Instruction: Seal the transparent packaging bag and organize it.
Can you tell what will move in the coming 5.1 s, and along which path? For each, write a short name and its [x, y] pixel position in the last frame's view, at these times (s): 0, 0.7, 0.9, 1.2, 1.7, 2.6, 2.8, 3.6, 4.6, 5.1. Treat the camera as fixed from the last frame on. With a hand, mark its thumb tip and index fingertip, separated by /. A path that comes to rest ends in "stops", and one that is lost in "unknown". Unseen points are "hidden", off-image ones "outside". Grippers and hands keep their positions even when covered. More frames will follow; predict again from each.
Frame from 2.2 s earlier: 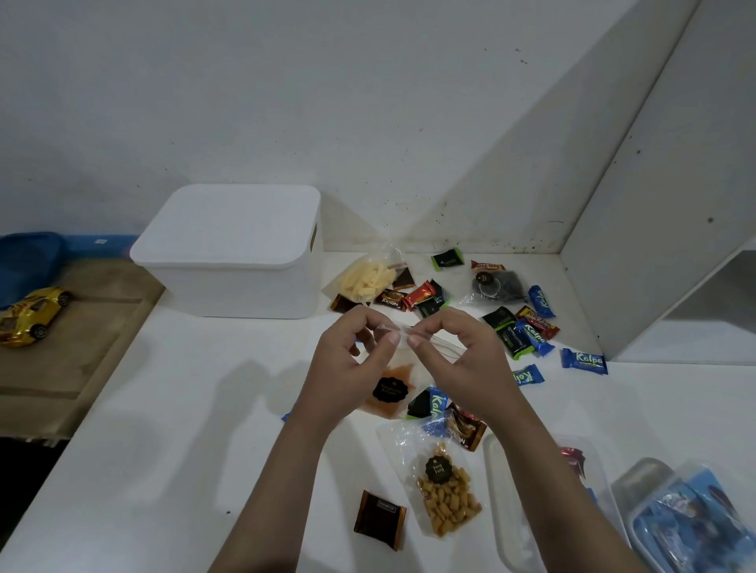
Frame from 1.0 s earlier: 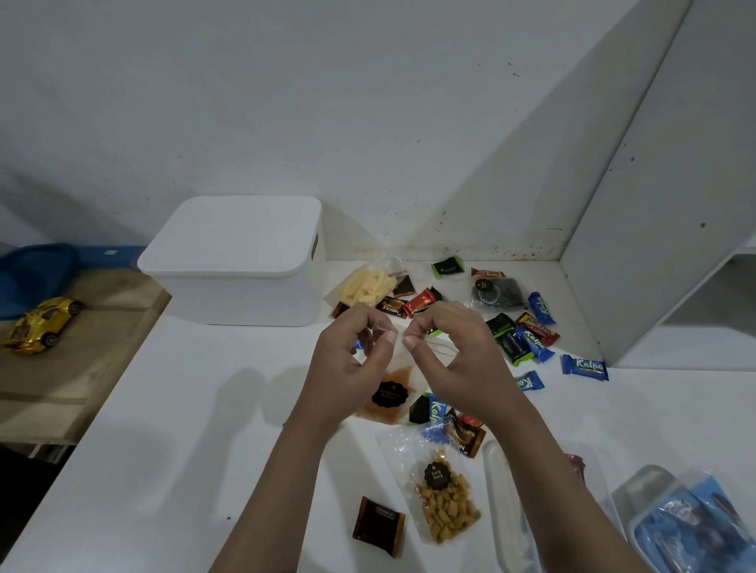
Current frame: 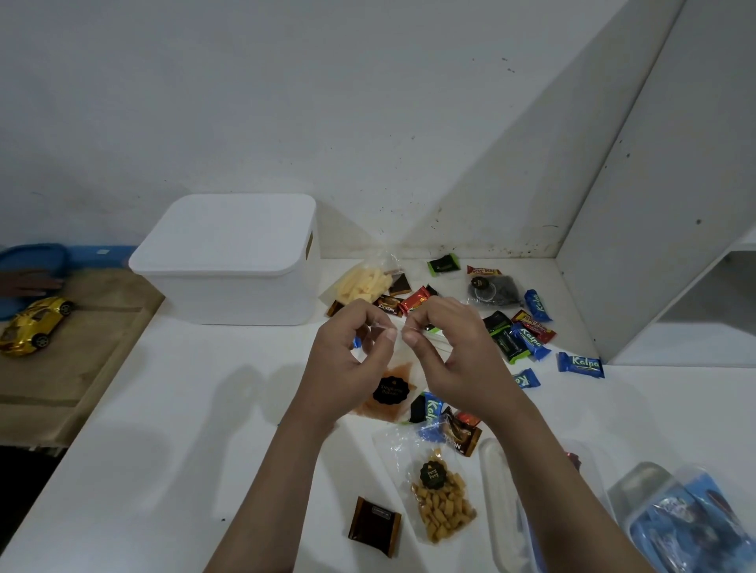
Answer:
clear zip bag of orange snacks: [392, 380] [391, 365] [395, 368] [394, 371] [393, 372] [394, 368] [395, 371] [392, 368] [371, 386] [418, 404]
left hand: [392, 329]/[392, 334] [374, 319]/[377, 325] [388, 324]/[387, 322] [402, 324]/[404, 317] [393, 322]/[393, 328] [388, 325]/[389, 327] [404, 329]/[396, 323] [396, 324]/[397, 320] [367, 332]/[371, 330] [400, 350]/[405, 366]
right hand: [406, 333]/[407, 335] [417, 324]/[419, 329] [421, 323]/[425, 329] [417, 323]/[420, 329] [410, 323]/[410, 324] [419, 317]/[422, 325] [418, 322]/[419, 329] [410, 318]/[409, 318] [408, 351]/[401, 331] [410, 383]/[411, 368]

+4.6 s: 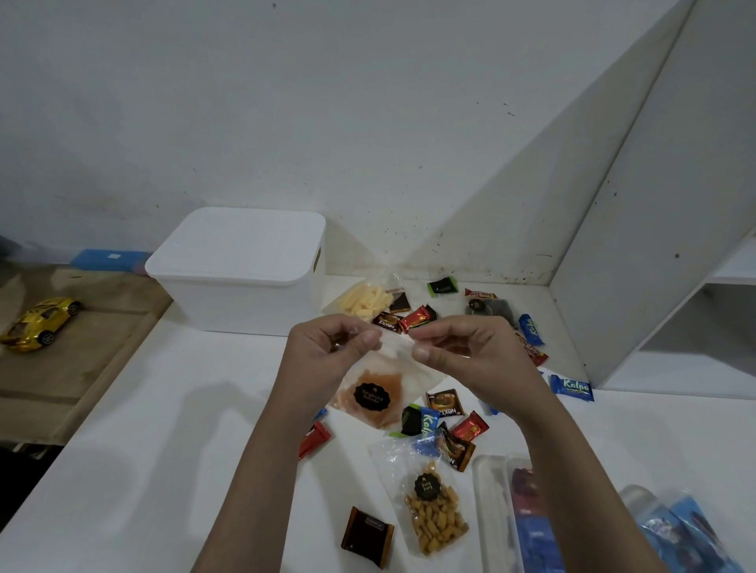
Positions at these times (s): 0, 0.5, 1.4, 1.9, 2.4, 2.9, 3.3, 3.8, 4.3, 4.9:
clear zip bag of orange snacks: [378, 385] [418, 409] [442, 427] [429, 415] [370, 445] [359, 446] stops
clear zip bag of yellow stick snacks: [365, 298] [365, 298] [365, 298] [365, 298] [365, 298] [362, 294] [362, 300] [348, 309] [317, 318] [340, 338]
left hand: [378, 334]/[381, 333] [404, 355]/[408, 372] [430, 401]/[440, 400] [407, 383]/[413, 382] [365, 436]/[348, 415] [349, 304]/[343, 323] [352, 334]/[343, 330] [350, 335]/[353, 314] [316, 350]/[325, 316] [310, 289]/[314, 270]
right hand: [415, 352]/[409, 334] [413, 387]/[414, 373] [452, 410]/[443, 402] [427, 421]/[432, 391] [389, 409]/[402, 404] [378, 308]/[380, 313] [370, 326]/[375, 316] [363, 341]/[367, 314] [380, 279]/[381, 279] [397, 285]/[394, 288]

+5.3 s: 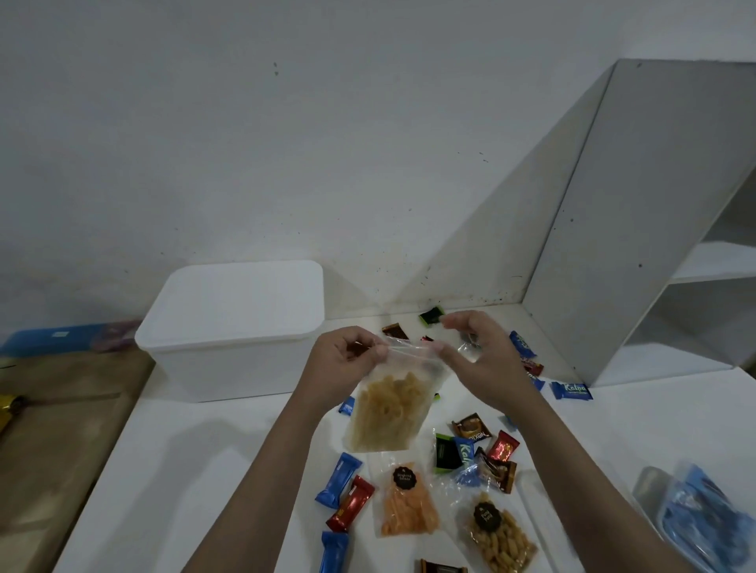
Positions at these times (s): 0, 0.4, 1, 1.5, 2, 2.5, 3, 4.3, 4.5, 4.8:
clear zip bag of yellow stick snacks: [395, 399] [389, 409] [383, 406] [389, 410] [392, 416] [390, 415] [397, 426] [392, 424] [398, 413] [392, 413]
left hand: [385, 349]/[386, 350] [387, 353]/[389, 358] [384, 348]/[385, 355] [390, 357]/[393, 362] [388, 361]/[392, 367] [391, 359]/[393, 364] [396, 373]/[400, 378] [384, 369]/[381, 375] [388, 373]/[387, 376] [379, 362]/[378, 365]
right hand: [434, 342]/[440, 320] [408, 362]/[414, 358] [406, 357]/[410, 358] [405, 360]/[407, 360] [403, 366]/[408, 363] [400, 363]/[405, 360] [404, 372]/[406, 373] [399, 373]/[405, 371] [401, 373]/[405, 374] [406, 359]/[409, 359]

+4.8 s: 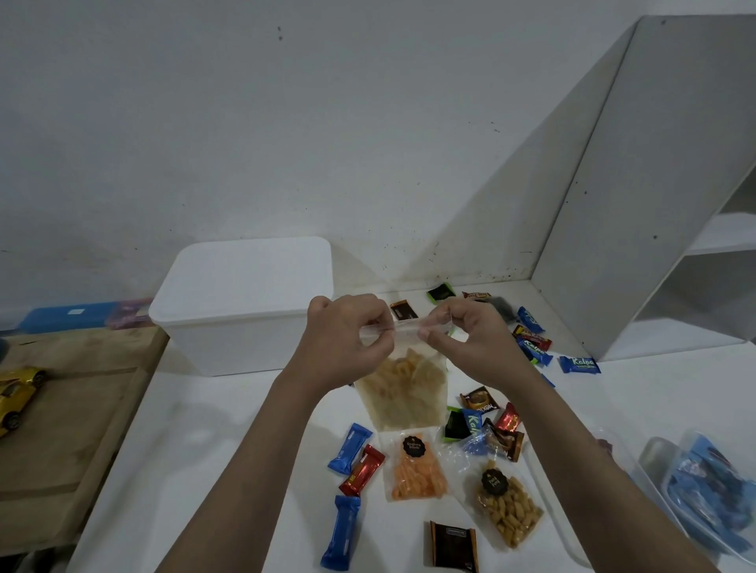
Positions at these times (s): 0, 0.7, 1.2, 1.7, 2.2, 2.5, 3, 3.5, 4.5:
clear zip bag of yellow stick snacks: [404, 380] [414, 371] [417, 370] [424, 356] [425, 372] [422, 379] [418, 369] [412, 382] [400, 382]
left hand: [392, 331]/[390, 334] [401, 322]/[398, 327] [409, 321]/[406, 327] [408, 323]/[402, 330] [407, 325]/[404, 332] [406, 332]/[400, 340] [407, 329]/[408, 336] [398, 333]/[396, 338] [385, 335]/[380, 345]
right hand: [418, 328]/[421, 329] [420, 318]/[416, 316] [418, 321]/[412, 321] [425, 319]/[424, 319] [425, 319]/[425, 320] [427, 320]/[427, 329] [421, 320]/[420, 324] [418, 321]/[417, 328] [396, 334]/[393, 332]

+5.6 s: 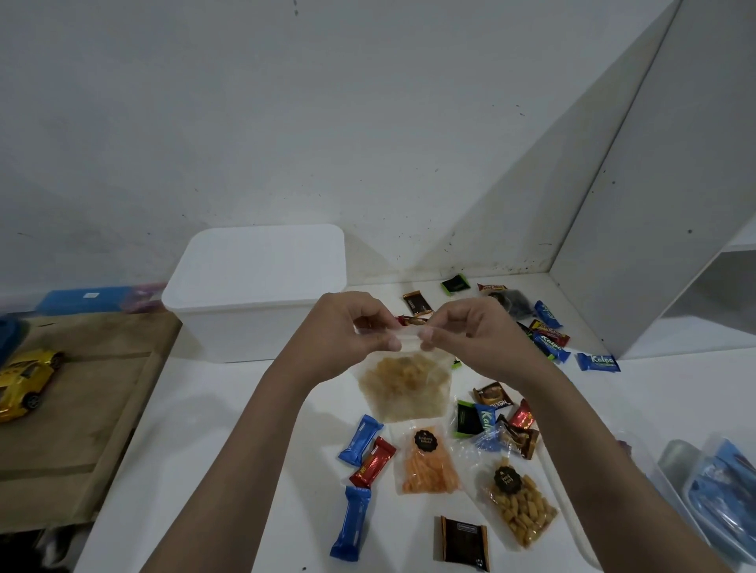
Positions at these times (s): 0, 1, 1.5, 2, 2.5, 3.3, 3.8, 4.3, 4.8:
clear zip bag of yellow stick snacks: [405, 378] [408, 399] [410, 367] [435, 366] [454, 391] [478, 399] stops
clear zip bag of dark snacks: [513, 304] [513, 304] [513, 304] [513, 304] [513, 304] [504, 271] [509, 268] [466, 330] [435, 339]
left hand: [402, 343]/[401, 330] [420, 369]/[427, 368] [392, 353]/[402, 360] [409, 337]/[418, 344] [432, 377]/[414, 358] [469, 302]/[461, 297] [467, 261]/[475, 260] [446, 290]/[460, 284] [424, 280]/[432, 283]
right hand: [419, 330]/[420, 339] [421, 379]/[418, 385] [445, 370]/[441, 360] [418, 414]/[441, 339] [444, 393]/[454, 359] [509, 283]/[502, 283] [520, 263]/[527, 241] [476, 283]/[480, 278] [446, 283]/[450, 288]

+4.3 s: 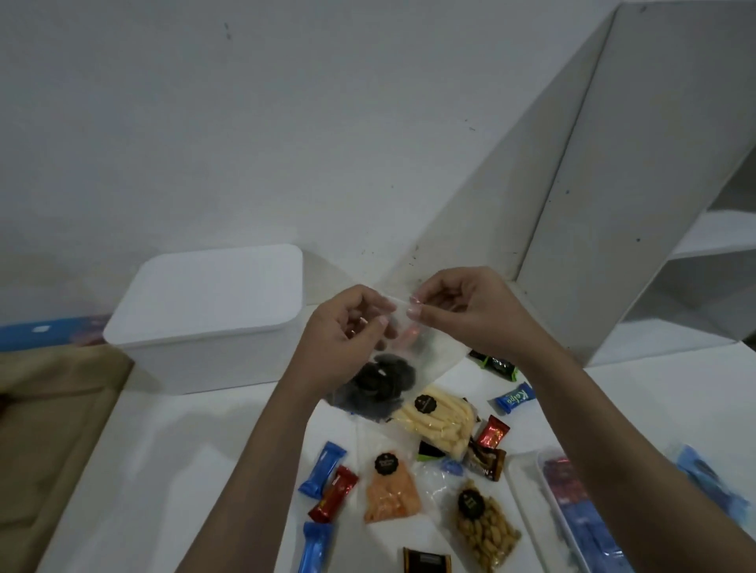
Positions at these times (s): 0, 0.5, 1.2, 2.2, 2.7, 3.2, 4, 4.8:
clear zip bag of dark snacks: [380, 371] [351, 381] [334, 408] [353, 427] [352, 420] [355, 404] [356, 407] [350, 420]
left hand: [381, 319]/[393, 313] [350, 312]/[355, 317] [338, 336]/[344, 346] [331, 354]/[332, 367] [352, 352]/[356, 356] [344, 352]/[345, 351] stops
right hand: [407, 312]/[413, 305] [372, 314]/[377, 320] [360, 346]/[361, 350] [367, 363]/[377, 365] [360, 355]/[363, 354] [365, 350]/[365, 353] [367, 344]/[374, 350] [353, 357]/[373, 356]

